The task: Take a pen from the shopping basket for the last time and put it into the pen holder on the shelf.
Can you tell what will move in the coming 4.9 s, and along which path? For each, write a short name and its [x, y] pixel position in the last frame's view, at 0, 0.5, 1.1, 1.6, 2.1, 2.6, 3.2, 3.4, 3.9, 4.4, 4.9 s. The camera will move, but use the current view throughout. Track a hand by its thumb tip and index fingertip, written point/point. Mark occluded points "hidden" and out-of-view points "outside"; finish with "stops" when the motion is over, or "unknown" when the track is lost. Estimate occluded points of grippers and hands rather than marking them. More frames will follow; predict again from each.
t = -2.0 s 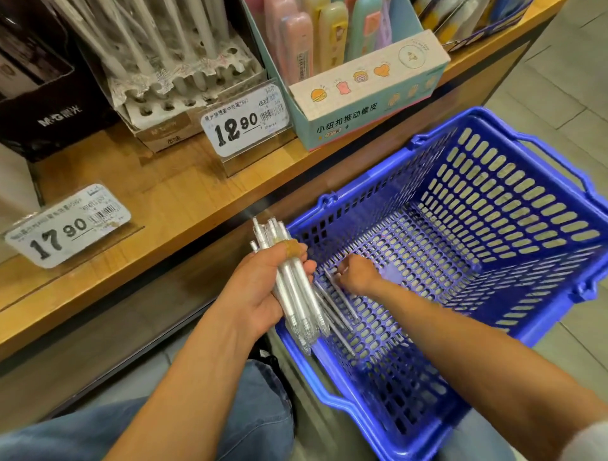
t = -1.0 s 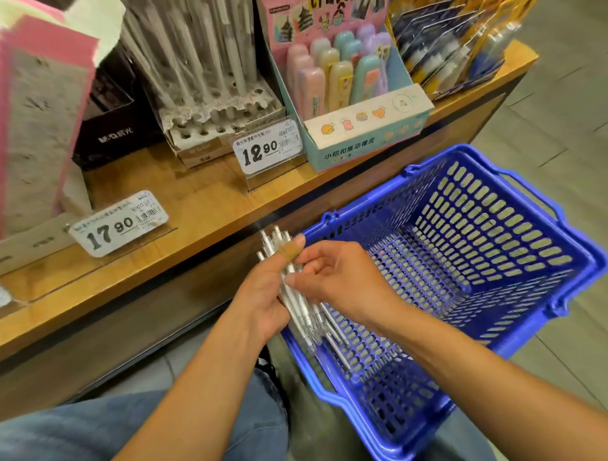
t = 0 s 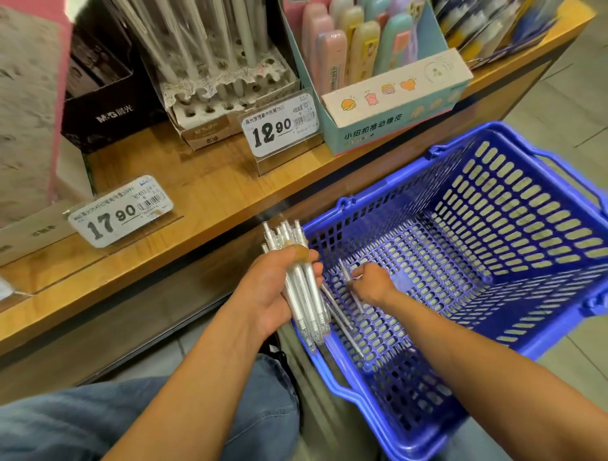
bunch of white pens: [298, 283] [291, 297] [298, 289] [298, 287] [294, 291] [296, 286] [302, 282] [316, 291] hidden hidden hidden
white pen: [351, 285] [309, 298] hidden hidden hidden hidden hidden hidden hidden hidden hidden
white pen: [337, 307] [337, 307] [337, 307] [344, 281] [310, 301] hidden hidden hidden hidden hidden hidden
white pen: [346, 334] [346, 334] [346, 334] [346, 334] [346, 334] [346, 334] [377, 311] [409, 309] hidden hidden hidden
left hand: [316, 260]/[321, 260] [312, 252]/[320, 259] [313, 261]/[316, 261] [315, 262]/[318, 263] [324, 254]/[316, 257] [315, 258]/[310, 257] [326, 256]/[321, 252] [341, 267]/[336, 264] unknown
right hand: [350, 283]/[357, 285] [290, 283]/[299, 271] [346, 313]/[351, 312] [348, 286]/[352, 294] [305, 295]/[308, 280] [347, 301]/[354, 299] [376, 289]/[377, 292] [409, 289]/[408, 294] outside unknown

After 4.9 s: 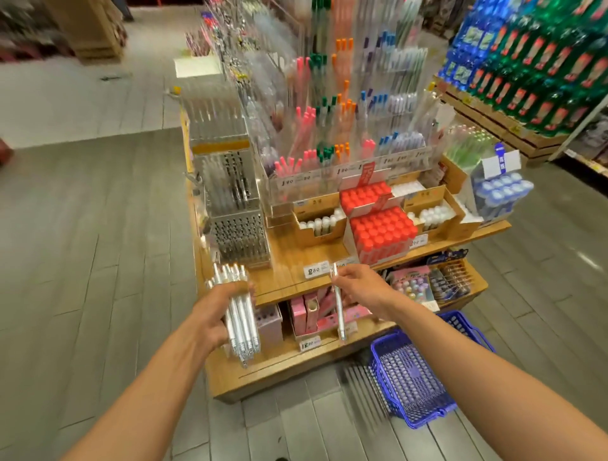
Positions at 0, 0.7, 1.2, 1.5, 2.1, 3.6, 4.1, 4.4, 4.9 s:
bunch of white pens: [237, 314] [187, 206] [193, 164] [194, 156] [189, 150] [189, 139] [172, 147] [170, 148] [176, 150]
white pen: [338, 301] [254, 187] [228, 125] [208, 83] [218, 110] hidden hidden hidden hidden
white pen: hidden hidden hidden hidden hidden [201, 133] [201, 92] [203, 105] [205, 113]
left hand: [257, 288]/[252, 287] [201, 184]/[201, 186] [204, 148]/[203, 147] [204, 139]/[203, 142] [200, 132]/[199, 133] [198, 120]/[201, 123] [182, 127]/[184, 127] [181, 130]/[181, 129] [185, 133]/[190, 134]
right hand: [333, 278]/[331, 286] [250, 173]/[251, 172] [231, 98]/[234, 105] [210, 62]/[209, 55] [209, 92]/[213, 92] [190, 103]/[195, 114] [198, 58]/[197, 67] [202, 84]/[203, 91] [204, 98]/[198, 91]

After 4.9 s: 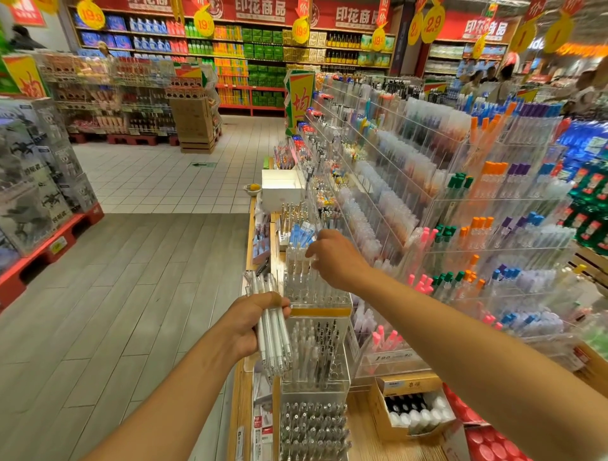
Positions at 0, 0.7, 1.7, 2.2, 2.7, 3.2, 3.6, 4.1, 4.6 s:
white pen: hidden [294, 308] [309, 266] [305, 275] hidden hidden hidden hidden hidden
white pen: hidden hidden hidden hidden [287, 317] [295, 279] [297, 261] [296, 261] [295, 277]
left hand: [287, 305]/[291, 306] [291, 306]/[301, 293] [283, 308]/[285, 309] [286, 306]/[289, 305] [292, 307]/[295, 294] [288, 304]/[290, 302] [279, 302]/[276, 300] [281, 305]/[280, 302] [285, 304]/[286, 303]
right hand: [312, 260]/[306, 250] [281, 274]/[285, 283] [311, 238]/[313, 241] [299, 259]/[303, 254] [278, 283]/[283, 292] [295, 248]/[296, 255] [301, 240]/[303, 236] [300, 241]/[301, 236] [293, 259]/[294, 254]

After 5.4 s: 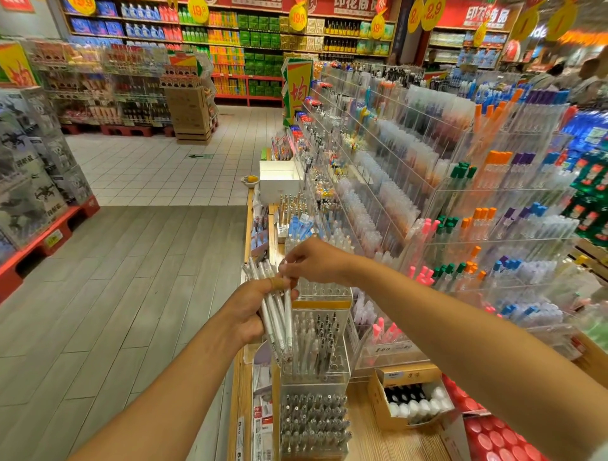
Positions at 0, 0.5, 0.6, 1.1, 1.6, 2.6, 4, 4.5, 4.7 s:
bunch of white pens: [271, 310] [262, 316] [263, 316] [262, 315] [272, 317] [314, 349] [308, 343] [315, 350] [315, 350]
white pen: [288, 304] [294, 252] [293, 252] [289, 268] hidden hidden hidden hidden hidden
white pen: hidden hidden hidden hidden hidden [337, 332] [353, 276] hidden hidden
left hand: [293, 284]/[297, 278] [273, 299]/[272, 297] [273, 297]/[272, 296] [278, 293]/[276, 294] [291, 295]/[291, 294] [336, 327]/[341, 324] [326, 311]/[322, 318] [340, 322]/[336, 315] [344, 323]/[344, 317]
right hand: [282, 266]/[287, 274] [296, 222]/[296, 224] [293, 227]/[294, 229] [285, 251]/[286, 247] [284, 257]/[286, 255] [337, 294]/[337, 301] [350, 269]/[357, 264] [319, 300]/[322, 306] [316, 304]/[326, 313]

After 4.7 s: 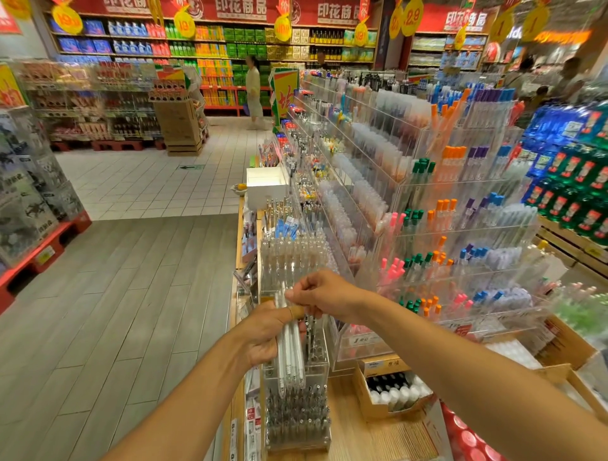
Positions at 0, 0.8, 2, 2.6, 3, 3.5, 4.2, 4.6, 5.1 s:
bunch of white pens: [287, 338] [278, 339] [277, 330] [278, 323] [272, 328] [265, 331] [265, 334] [266, 323] [264, 322]
white pen: [295, 330] [316, 272] [314, 265] hidden hidden hidden hidden hidden hidden
white pen: hidden hidden hidden [293, 313] [307, 265] [306, 253] [302, 268] hidden hidden
white pen: hidden hidden hidden hidden hidden hidden hidden [280, 312] [294, 284]
left hand: [313, 311]/[315, 307] [293, 312]/[293, 313] [291, 307]/[297, 307] [299, 295]/[308, 298] [289, 305]/[292, 298] [280, 307]/[287, 311] [280, 304]/[288, 311] [285, 290]/[297, 297] [272, 289]/[278, 296]
right hand: [286, 295]/[295, 303] [327, 240]/[323, 238] [311, 252]/[309, 246] [295, 277]/[291, 276] [318, 230]/[321, 233] [305, 230]/[312, 232] [295, 255]/[303, 247] [287, 282]/[280, 276] [304, 250]/[306, 252]

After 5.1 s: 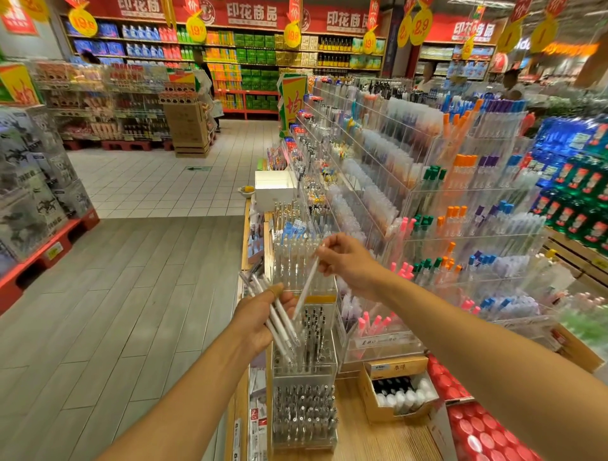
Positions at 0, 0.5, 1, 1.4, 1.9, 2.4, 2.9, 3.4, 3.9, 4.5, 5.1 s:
bunch of white pens: [276, 320] [278, 332] [278, 326] [280, 321] [281, 323] [267, 322] [267, 321] [268, 318] [269, 317] [262, 326] [263, 320]
white pen: [307, 284] [320, 261] [309, 268] hidden hidden hidden hidden hidden hidden hidden hidden
white pen: hidden hidden hidden hidden [297, 306] [311, 249] [306, 264] hidden hidden hidden hidden
white pen: hidden hidden hidden hidden hidden hidden hidden hidden [281, 288] [299, 253] [292, 263]
left hand: [285, 289]/[290, 295] [284, 297]/[289, 304] [284, 297]/[293, 304] [294, 289]/[303, 295] [295, 285]/[301, 291] [269, 295]/[276, 296] [269, 292]/[280, 296] [278, 283]/[284, 288] [277, 277]/[289, 284] [268, 295]/[273, 296] [270, 297]/[273, 291]
right hand: [318, 251]/[320, 253] [320, 243]/[324, 244] [301, 253]/[309, 248] [295, 262]/[292, 262] [293, 271]/[298, 279] [312, 232]/[315, 233] [304, 252]/[304, 249] [292, 251]/[290, 240] [289, 251]/[292, 255] [297, 234]/[303, 236] [287, 251]/[294, 252]

